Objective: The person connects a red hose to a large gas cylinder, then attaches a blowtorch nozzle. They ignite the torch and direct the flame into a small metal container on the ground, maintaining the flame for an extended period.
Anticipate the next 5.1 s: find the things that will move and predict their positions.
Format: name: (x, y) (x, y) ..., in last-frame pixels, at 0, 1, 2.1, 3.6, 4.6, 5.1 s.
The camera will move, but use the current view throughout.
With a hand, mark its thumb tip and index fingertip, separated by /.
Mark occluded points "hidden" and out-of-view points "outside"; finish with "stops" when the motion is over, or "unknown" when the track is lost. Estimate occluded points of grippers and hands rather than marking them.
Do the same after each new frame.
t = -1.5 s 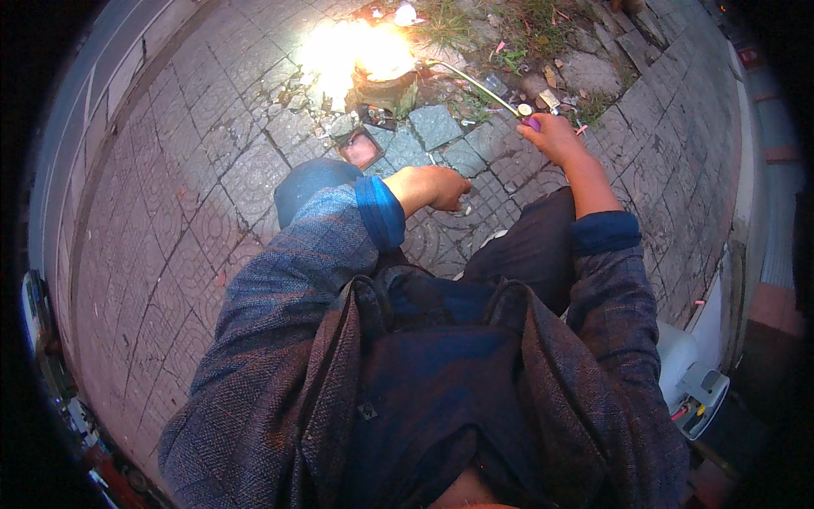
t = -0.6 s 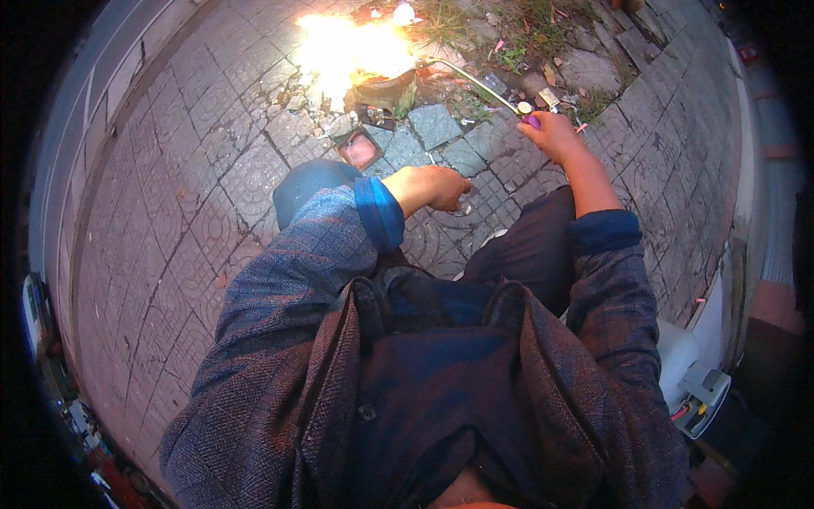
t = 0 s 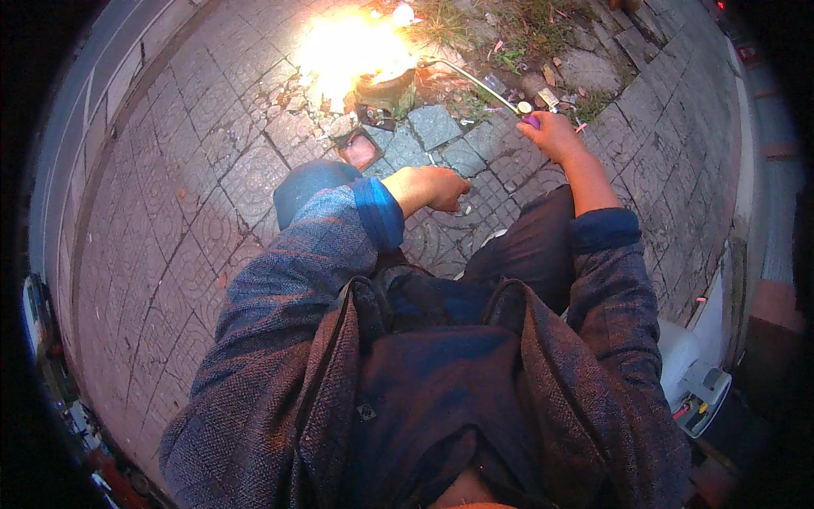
long metal blowtorch with purple handle: (493, 94) (493, 93) (459, 87) (462, 75) (481, 80) (480, 79)
left hand: (455, 210)/(465, 191) (455, 211)/(465, 192) (445, 213)/(454, 194) stops
right hand: (520, 128)/(532, 124) (519, 128)/(531, 125) (486, 114)/(495, 112) (487, 105)/(498, 103) (507, 114)/(519, 114) (506, 114)/(518, 113)

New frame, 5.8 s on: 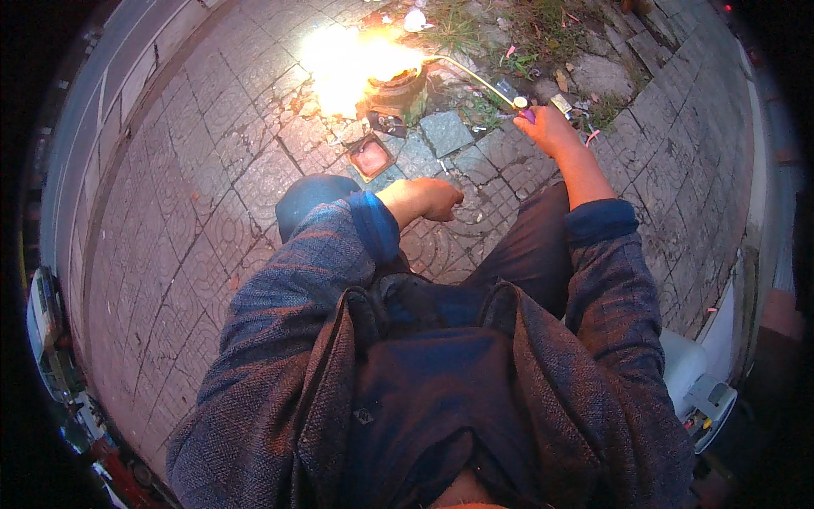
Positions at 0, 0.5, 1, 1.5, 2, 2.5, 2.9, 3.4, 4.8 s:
long metal blowtorch with purple handle: (488, 87) (489, 88) (495, 94) (497, 94) (499, 95) (500, 96) (501, 100) (493, 102) (487, 103)
right hand: (516, 122)/(529, 121) (516, 123)/(529, 122) (523, 129)/(533, 128) (524, 130)/(535, 130) (526, 130)/(537, 131) (528, 131)/(541, 134) (529, 134)/(542, 136) (523, 137)/(534, 135) (516, 136)/(527, 132)

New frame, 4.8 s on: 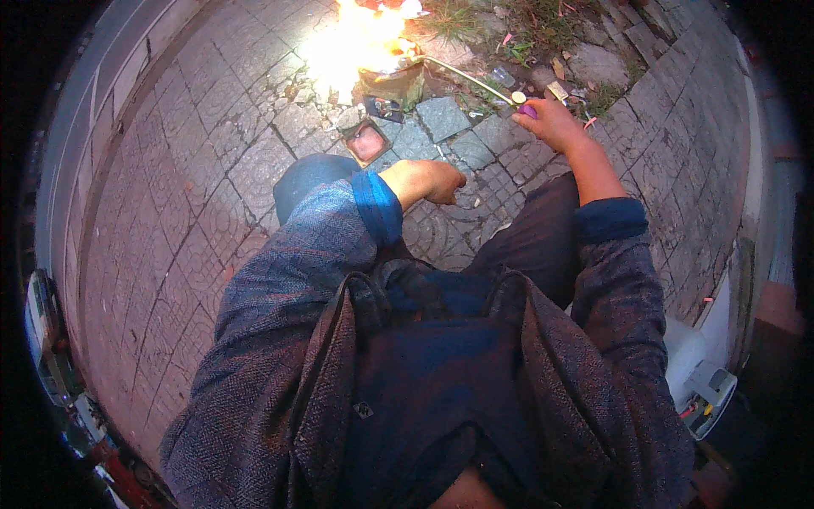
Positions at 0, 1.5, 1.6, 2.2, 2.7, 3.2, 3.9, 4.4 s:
long metal blowtorch with purple handle: (486, 87) (480, 83) (478, 82) (468, 80) (467, 82) (469, 82) (470, 81) (484, 86)
right hand: (515, 119)/(526, 116) (510, 116)/(520, 111) (508, 116)/(517, 111) (498, 112)/(504, 102) (497, 112)/(503, 103) (499, 111)/(510, 107) (499, 110)/(511, 107) (514, 119)/(524, 114)

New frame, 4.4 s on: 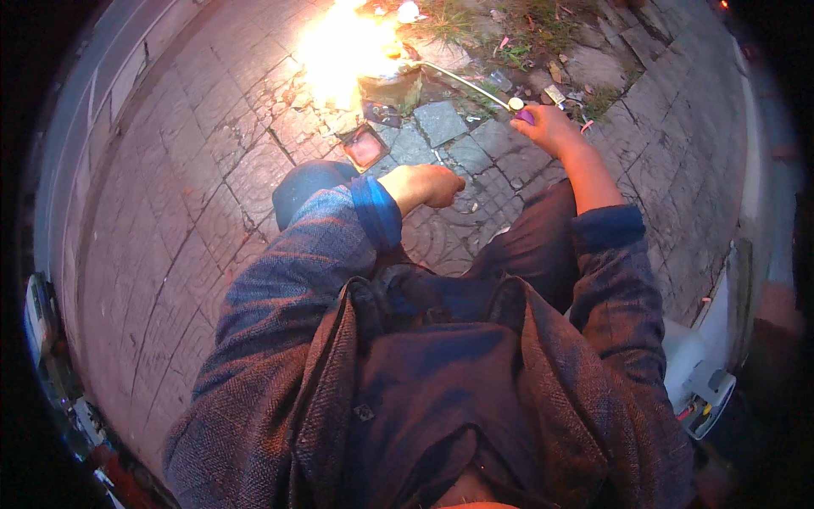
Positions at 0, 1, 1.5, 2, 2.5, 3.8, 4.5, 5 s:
long metal blowtorch with purple handle: (482, 92) (500, 87) (500, 85) (499, 81) (492, 78) (462, 73) (463, 73) (482, 75)
right hand: (512, 125)/(522, 119) (529, 123)/(539, 119) (527, 120)/(539, 118) (526, 117)/(536, 114) (517, 112)/(527, 109) (482, 100)/(495, 97) (485, 100)/(497, 97) (508, 107)/(519, 104)

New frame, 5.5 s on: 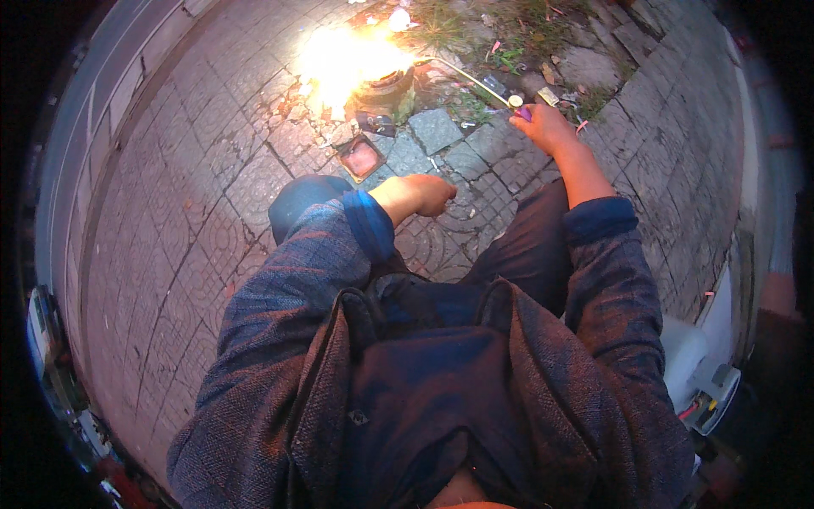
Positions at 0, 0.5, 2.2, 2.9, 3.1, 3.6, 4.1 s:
long metal blowtorch with purple handle: (485, 88) (492, 96) (473, 98) (448, 107) (452, 107) (453, 105) (470, 100)
right hand: (512, 121)/(522, 116) (522, 132)/(534, 131) (502, 131)/(509, 125) (481, 141)/(490, 134) (484, 141)/(493, 134) (487, 139)/(495, 132) (502, 133)/(510, 127)

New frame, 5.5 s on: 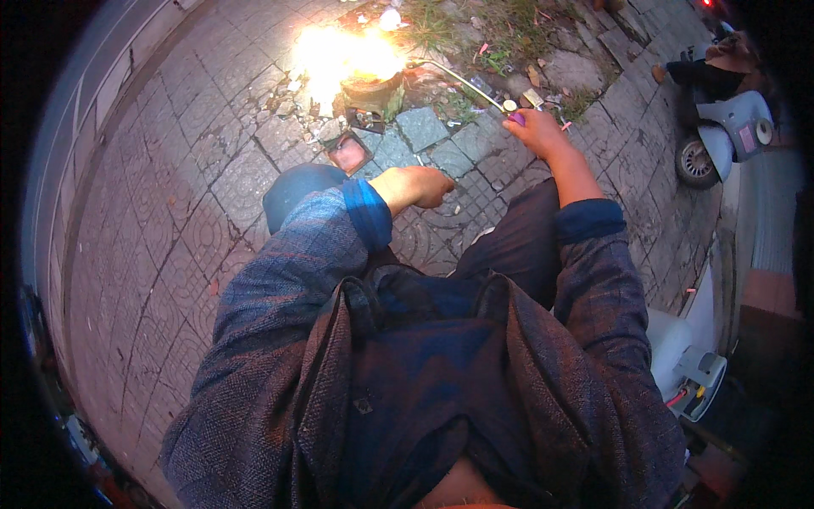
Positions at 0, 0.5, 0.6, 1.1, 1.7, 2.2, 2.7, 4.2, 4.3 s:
long metal blowtorch with purple handle: (478, 92) (477, 87) (477, 87) (460, 83) (441, 85) (459, 97) (448, 91) (457, 96) (462, 98)
left hand: (437, 204)/(450, 190) (435, 204)/(447, 190) (435, 203)/(447, 190) (433, 204)/(443, 190) (420, 205)/(429, 191) (428, 205)/(439, 191) (424, 203)/(434, 190) (417, 204)/(426, 201) (412, 205)/(417, 204)
right hand: (505, 124)/(516, 122) (503, 121)/(513, 118) (503, 121)/(512, 118) (484, 115)/(495, 111) (465, 110)/(475, 107) (488, 126)/(497, 121) (477, 120)/(487, 115) (489, 123)/(500, 120) (489, 124)/(498, 116)

